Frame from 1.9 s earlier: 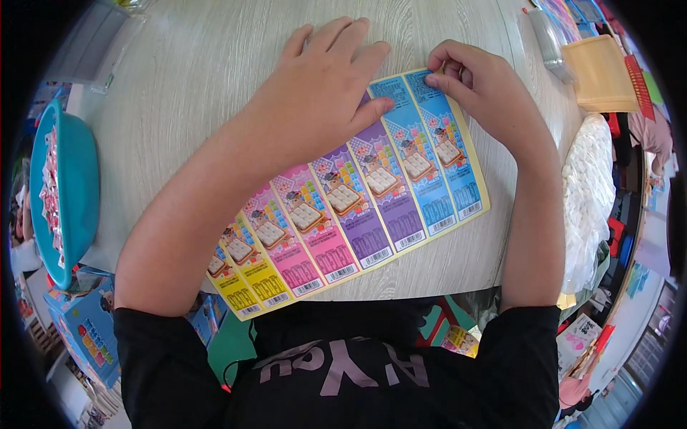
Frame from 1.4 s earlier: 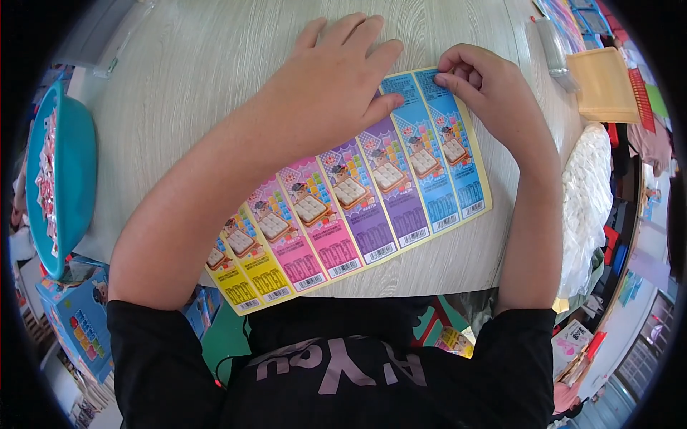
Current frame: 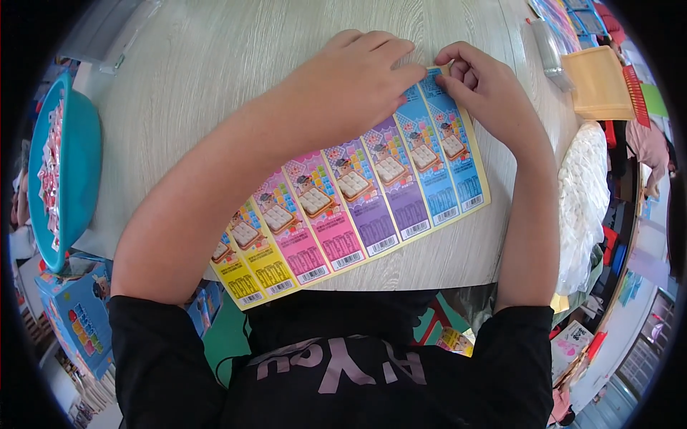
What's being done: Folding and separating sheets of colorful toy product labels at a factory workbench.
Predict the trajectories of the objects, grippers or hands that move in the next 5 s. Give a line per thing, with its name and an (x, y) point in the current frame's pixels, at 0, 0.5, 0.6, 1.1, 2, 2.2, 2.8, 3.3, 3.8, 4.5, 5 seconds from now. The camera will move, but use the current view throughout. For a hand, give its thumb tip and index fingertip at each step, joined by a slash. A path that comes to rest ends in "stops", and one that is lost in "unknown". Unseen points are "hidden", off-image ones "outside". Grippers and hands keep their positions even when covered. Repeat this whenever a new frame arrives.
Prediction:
colorful label sheet: (334, 184) (334, 184) (334, 184) (331, 186) (326, 184) (326, 183) (323, 183) (321, 181) (321, 177) (333, 180) (342, 188)
left hand: (396, 96)/(418, 68) (395, 96)/(418, 75) (396, 95)/(417, 75) (395, 95)/(418, 76) (398, 97)/(414, 76) (396, 95)/(415, 75) (394, 94)/(414, 74) (393, 95)/(416, 74) (391, 100)/(423, 78) (417, 75)/(427, 48) (416, 82)/(420, 57)
right hand: (443, 76)/(445, 71) (446, 78)/(445, 66) (446, 78)/(445, 65) (444, 78)/(444, 71) (444, 79)/(445, 71) (443, 78)/(445, 71) (440, 74)/(441, 73) (444, 81)/(448, 70) (442, 84)/(441, 65) (450, 75)/(450, 51) (477, 89)/(481, 50)

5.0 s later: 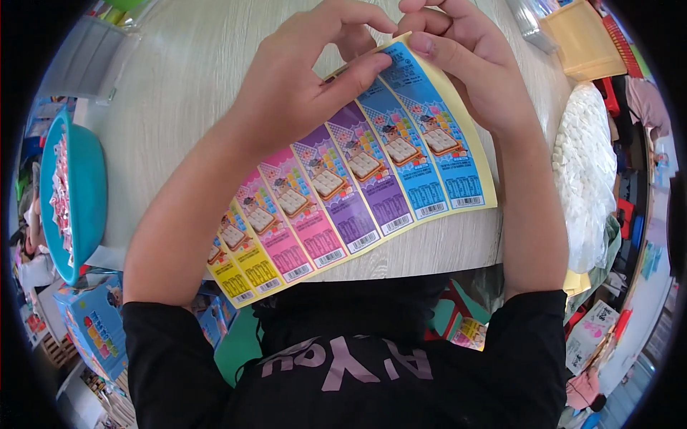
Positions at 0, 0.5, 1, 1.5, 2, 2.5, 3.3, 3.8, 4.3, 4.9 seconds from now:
colorful label sheet: (307, 180) (307, 184) (306, 183) (309, 184) (325, 175) (332, 164) (324, 169) (310, 172) (303, 178) (306, 177)
left hand: (367, 67)/(367, 43) (391, 57)/(384, 48) (370, 61)/(372, 50) (368, 64)/(368, 56) (373, 74)/(371, 61) (377, 86)/(386, 62) (378, 88)/(390, 51) (367, 94)/(382, 52) (365, 94)/(381, 55) (360, 95)/(385, 69)
right hand: (420, 57)/(410, 17) (404, 50)/(402, 10) (398, 46)/(401, 19) (408, 39)/(411, 22) (401, 43)/(401, 38) (408, 41)/(408, 39) (422, 68)/(414, 47) (413, 67)/(406, 48) (408, 68)/(408, 53) (430, 101)/(430, 91)

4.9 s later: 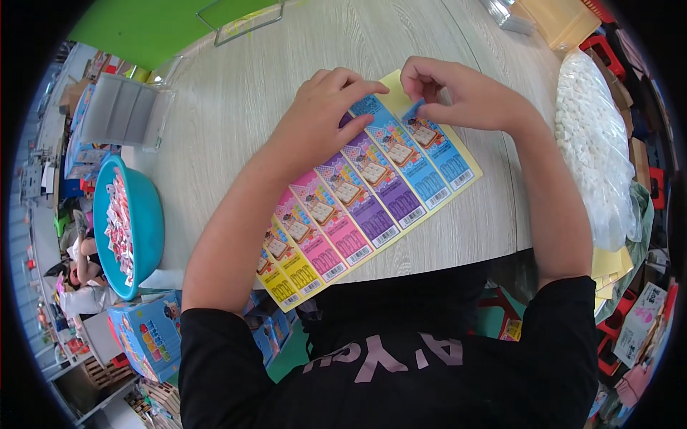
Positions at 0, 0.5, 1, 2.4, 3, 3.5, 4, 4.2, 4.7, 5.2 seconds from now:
colorful label sheet: (332, 195) (329, 194) (331, 193) (336, 191) (339, 177) (332, 167) (357, 125) (357, 128) (382, 138) (385, 137)
left hand: (365, 119)/(379, 93) (363, 117)/(378, 102) (367, 118)/(379, 95) (374, 113)/(372, 54) (369, 112)/(367, 58) (356, 92)/(355, 77) (330, 124)/(322, 96) (337, 142)/(333, 102) (358, 129)/(349, 102) (358, 135)/(342, 120)
right hand: (422, 111)/(420, 103) (482, 161)/(475, 157) (431, 99)/(426, 93) (393, 125)/(381, 68) (382, 140)/(373, 79) (371, 128)/(366, 77) (416, 111)/(427, 62) (426, 120)/(443, 74) (443, 128)/(457, 80) (453, 115)/(461, 67)

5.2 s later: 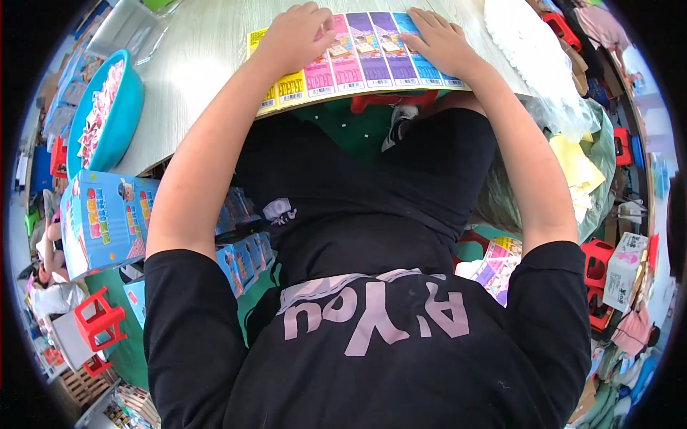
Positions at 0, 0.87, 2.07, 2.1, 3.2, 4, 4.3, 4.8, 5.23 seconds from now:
colorful label sheet: (353, 49) (335, 53) (346, 46) (346, 47) (358, 56) stops
left hand: (334, 37)/(323, 28) (316, 40)/(313, 33) (321, 32)/(320, 5) (320, 32)/(320, 5) (328, 46)/(346, 26) (332, 47)/(347, 25) stops
right hand: (406, 37)/(411, 9) (383, 37)/(388, 15) (402, 32)/(406, 11) (401, 31)/(405, 11) (385, 22)/(378, 17) stops

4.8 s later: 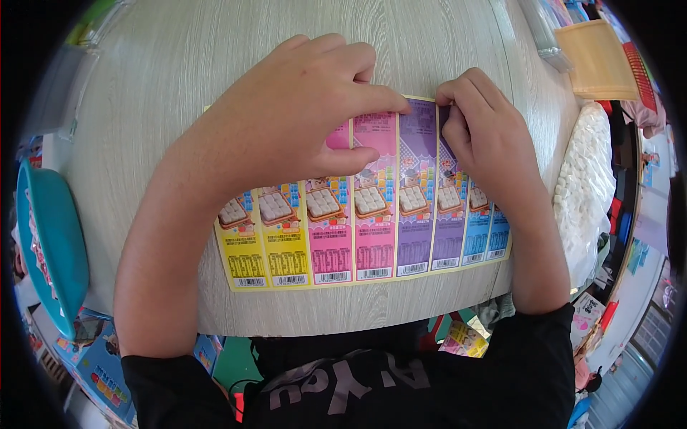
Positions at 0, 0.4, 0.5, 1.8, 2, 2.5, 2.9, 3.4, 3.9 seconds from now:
colorful label sheet: (397, 192) (392, 192) (391, 193) (353, 176) (354, 171) (386, 161) (372, 200) (375, 212) (389, 217)
left hand: (358, 150)/(394, 109) (358, 150)/(390, 110) (356, 151)/(389, 110) (374, 161)/(376, 84) (372, 161)/(375, 80) (392, 114)/(383, 82) (411, 115)/(400, 108) (411, 112)/(411, 123) (424, 145)/(417, 129)
right hand: (455, 111)/(447, 99) (453, 115)/(449, 111) (453, 117)/(448, 110) (394, 156)/(417, 87) (395, 154)/(416, 87) (445, 125)/(457, 96) (432, 134)/(440, 105) (434, 143)/(437, 108) (442, 144)/(445, 116)

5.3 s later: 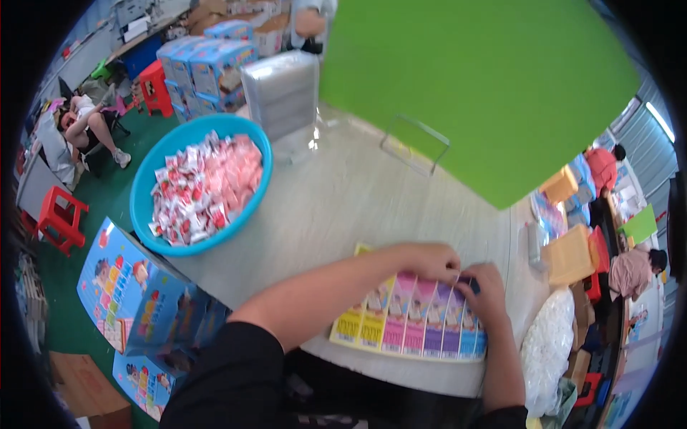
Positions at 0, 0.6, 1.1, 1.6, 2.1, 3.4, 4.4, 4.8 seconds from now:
colorful label sheet: (412, 313) (423, 314) (423, 313) (422, 315) (423, 315) (416, 313) (458, 243) (465, 246)
left hand: (453, 286)/(449, 278) (451, 286)/(447, 283) (447, 287)/(446, 281) (447, 288)/(446, 281) (448, 286)/(448, 281) (446, 283)/(455, 285) (436, 197)/(439, 182) (436, 191)/(431, 169)
right hand: (458, 287)/(466, 276) (459, 288)/(463, 274) (458, 286)/(464, 274) (459, 286)/(463, 276) (461, 285)/(469, 273) (466, 292)/(473, 272) (492, 265)/(503, 243) (498, 262)/(505, 241)

